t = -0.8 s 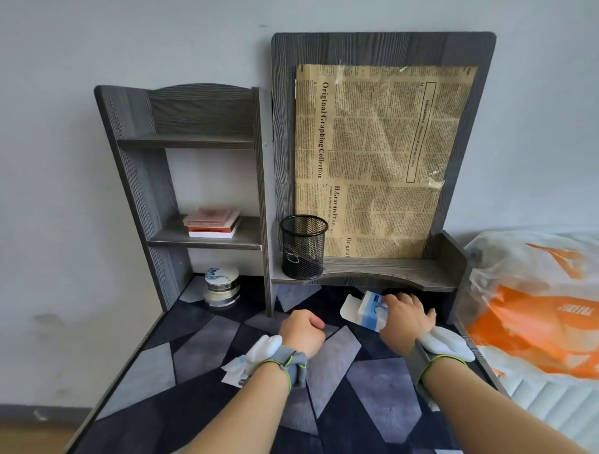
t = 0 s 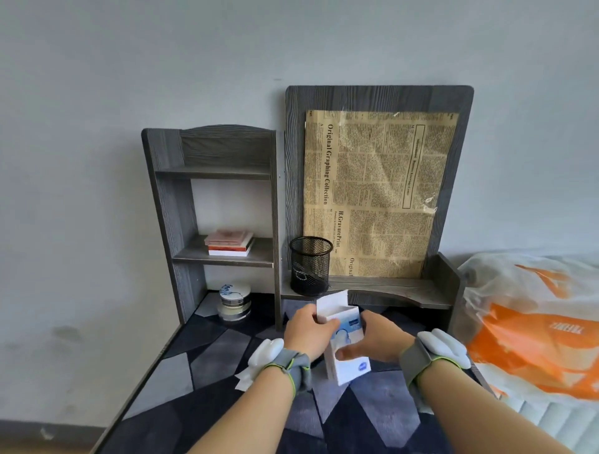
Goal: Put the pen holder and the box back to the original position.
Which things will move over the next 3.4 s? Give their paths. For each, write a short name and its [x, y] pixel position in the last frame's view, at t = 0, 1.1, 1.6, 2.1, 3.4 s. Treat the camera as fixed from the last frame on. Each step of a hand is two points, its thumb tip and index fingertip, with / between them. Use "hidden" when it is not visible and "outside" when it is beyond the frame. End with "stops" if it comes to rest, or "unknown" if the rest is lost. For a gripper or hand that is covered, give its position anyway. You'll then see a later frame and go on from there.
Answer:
blue and white cardboard box: [344, 342] [336, 349] [339, 349] [339, 350] [331, 318]
left hand: [342, 320]/[330, 320] [330, 322]/[323, 313] [333, 317]/[328, 308] [324, 320]/[328, 313] [303, 338]/[300, 316]
right hand: [333, 355]/[351, 329] [355, 305]/[347, 302] [355, 318]/[348, 314] [351, 321]/[349, 324] [358, 331]/[354, 330]

